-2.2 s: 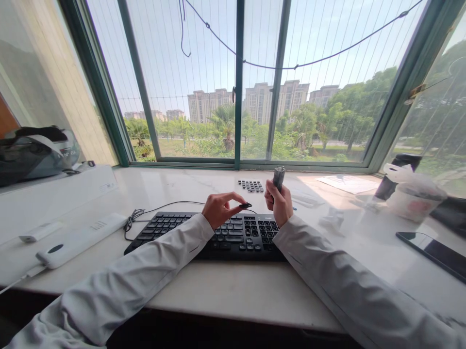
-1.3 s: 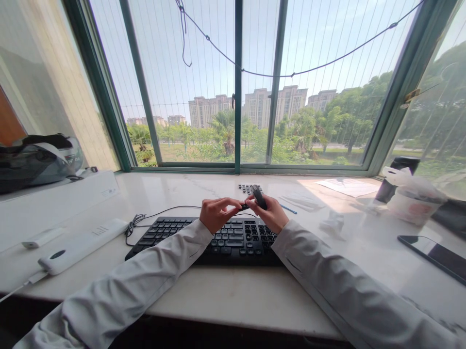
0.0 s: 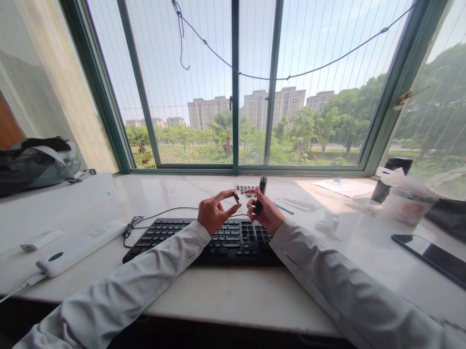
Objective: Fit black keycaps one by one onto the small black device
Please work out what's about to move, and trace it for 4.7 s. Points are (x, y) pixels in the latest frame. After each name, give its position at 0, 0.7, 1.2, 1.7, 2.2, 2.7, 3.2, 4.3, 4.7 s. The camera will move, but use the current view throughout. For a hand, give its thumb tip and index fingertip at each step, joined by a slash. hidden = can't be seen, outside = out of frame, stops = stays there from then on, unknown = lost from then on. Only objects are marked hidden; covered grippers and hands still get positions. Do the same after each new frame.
dark gray keycap puller tool: (261, 194) (265, 188) (268, 199) (265, 201) (265, 203) (265, 204) (265, 205) (265, 193) (274, 188)
long black keycap: (237, 198) (233, 198) (227, 193) (236, 193) (236, 194) hidden hidden hidden hidden
left hand: (240, 205)/(235, 191) (237, 205)/(234, 193) (227, 199)/(230, 192) (235, 200)/(236, 195) (235, 198)/(235, 194) (236, 196)/(236, 192) (237, 195)/(237, 192) (248, 205)/(244, 207) (251, 229)/(247, 229)
right hand: (254, 188)/(245, 193) (257, 187)/(253, 194) (272, 203)/(273, 204) (270, 205)/(270, 206) (270, 206)/(270, 207) (270, 207)/(271, 208) (270, 208)/(270, 208) (263, 194)/(265, 195) (262, 186)/(270, 198)

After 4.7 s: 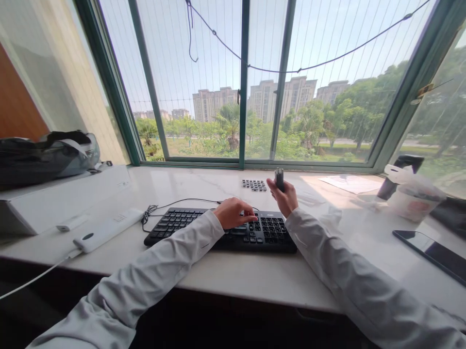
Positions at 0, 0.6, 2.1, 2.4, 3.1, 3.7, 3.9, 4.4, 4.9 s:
dark gray keycap puller tool: (280, 182) (279, 201) (271, 208) (271, 213) (297, 207) (264, 205) (265, 206) (266, 203) (277, 203)
black keycap: hidden hidden hidden hidden (257, 216) (251, 205) (251, 208) (248, 205) (240, 196)
left hand: (257, 220)/(253, 220) (263, 245)/(262, 236) (256, 242)/(256, 237) (260, 244)/(256, 237) (261, 220)/(259, 215) (251, 208)/(253, 205) (251, 211)/(254, 207) (248, 209)/(249, 205) (240, 199)/(240, 196)
right hand: (268, 180)/(275, 191) (267, 197)/(273, 213) (258, 208)/(264, 226) (256, 213)/(260, 232) (275, 200)/(279, 218) (255, 207)/(260, 212) (255, 206)/(262, 213) (269, 205)/(268, 204) (283, 206)/(283, 206)

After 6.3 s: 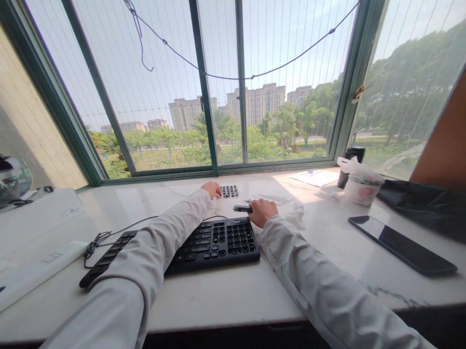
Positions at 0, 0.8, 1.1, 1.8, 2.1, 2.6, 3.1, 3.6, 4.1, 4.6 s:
dark gray keycap puller tool: (245, 209) (245, 200) (244, 197) (223, 212) (224, 213) (219, 215) (216, 229) (225, 222) stops
left hand: (220, 199)/(221, 196) (219, 197)/(217, 197) (213, 224)/(214, 225) (212, 243)/(212, 244) (210, 244)/(209, 245) (216, 247)/(215, 244) (215, 246)/(211, 244) (211, 218)/(213, 219) (211, 217)/(214, 217) (212, 224)/(213, 217)
right hand: (252, 211)/(252, 211) (241, 200)/(244, 206) (228, 195)/(233, 206) (206, 213)/(218, 225) (207, 216)/(216, 228) (203, 217)/(211, 228) (197, 234)/(205, 241) (224, 224)/(216, 220) stops

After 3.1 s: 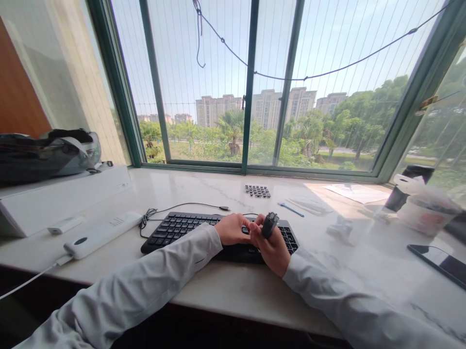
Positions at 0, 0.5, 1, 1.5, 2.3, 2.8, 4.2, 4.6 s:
dark gray keycap puller tool: (269, 226) (268, 221) (267, 221) (269, 220) (280, 206) (280, 208) (280, 207) (293, 197)
black keycap: hidden (255, 216) (255, 217) (257, 218) (240, 194) hidden hidden hidden
left hand: (258, 242)/(251, 240) (257, 214)/(255, 216) (258, 214)/(256, 214) (258, 221)/(256, 214) (242, 197)/(240, 195) (247, 195)/(245, 193) (249, 191)/(246, 185) (258, 213)/(252, 217)
right hand: (250, 227)/(254, 236) (267, 223)/(259, 217) (265, 221)/(257, 219) (266, 221)/(257, 219) (287, 208)/(283, 207) (288, 209)/(284, 209) (288, 209)/(284, 210) (280, 194)/(276, 203)

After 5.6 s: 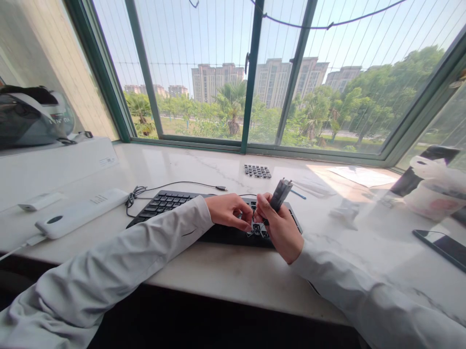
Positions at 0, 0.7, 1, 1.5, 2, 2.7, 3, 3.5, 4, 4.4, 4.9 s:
dark gray keycap puller tool: (277, 199) (278, 198) (273, 197) (273, 197) (276, 195) (273, 198) (275, 196) (281, 200) (282, 217) (304, 207) (281, 197)
left hand: (252, 231)/(245, 231) (250, 229)/(239, 224) (247, 230)/(238, 225) (247, 230)/(238, 227) (249, 230)/(239, 227) (248, 235)/(240, 231) (249, 232)/(245, 234) (260, 240)/(254, 227) (260, 236)/(253, 228) (264, 239)/(260, 230) (261, 241)/(260, 230)
right hand: (259, 196)/(260, 211) (259, 196)/(261, 212) (255, 197)/(258, 213) (257, 196)/(257, 209) (258, 194)/(259, 209) (255, 198)/(257, 213) (258, 195)/(258, 208) (264, 198)/(261, 212) (261, 212)/(258, 224) (278, 198)/(277, 210) (264, 193)/(262, 206)

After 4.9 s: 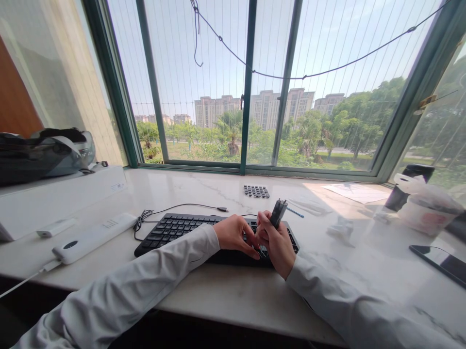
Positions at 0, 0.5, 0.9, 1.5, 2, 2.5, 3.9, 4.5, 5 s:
dark gray keycap puller tool: (276, 216) (278, 220) (275, 222) (283, 221) (285, 228) (292, 233) (268, 213) (281, 200) (277, 202)
black keycap: hidden hidden hidden hidden hidden (258, 253) (254, 219) (253, 215) (254, 215)
left hand: (261, 260)/(260, 250) (260, 261)/(257, 252) (260, 262)/(254, 253) (261, 259)/(258, 250) (261, 259)/(257, 252) (260, 259)/(258, 250) (254, 222)/(258, 217) (254, 220)/(255, 215) (254, 219)/(255, 214)
right hand: (261, 213)/(260, 225) (262, 216)/(261, 230) (259, 220)/(259, 233) (267, 215)/(272, 238) (266, 222)/(271, 247) (271, 225)/(277, 250) (256, 218)/(261, 225) (280, 194)/(273, 202) (275, 197)/(273, 208)

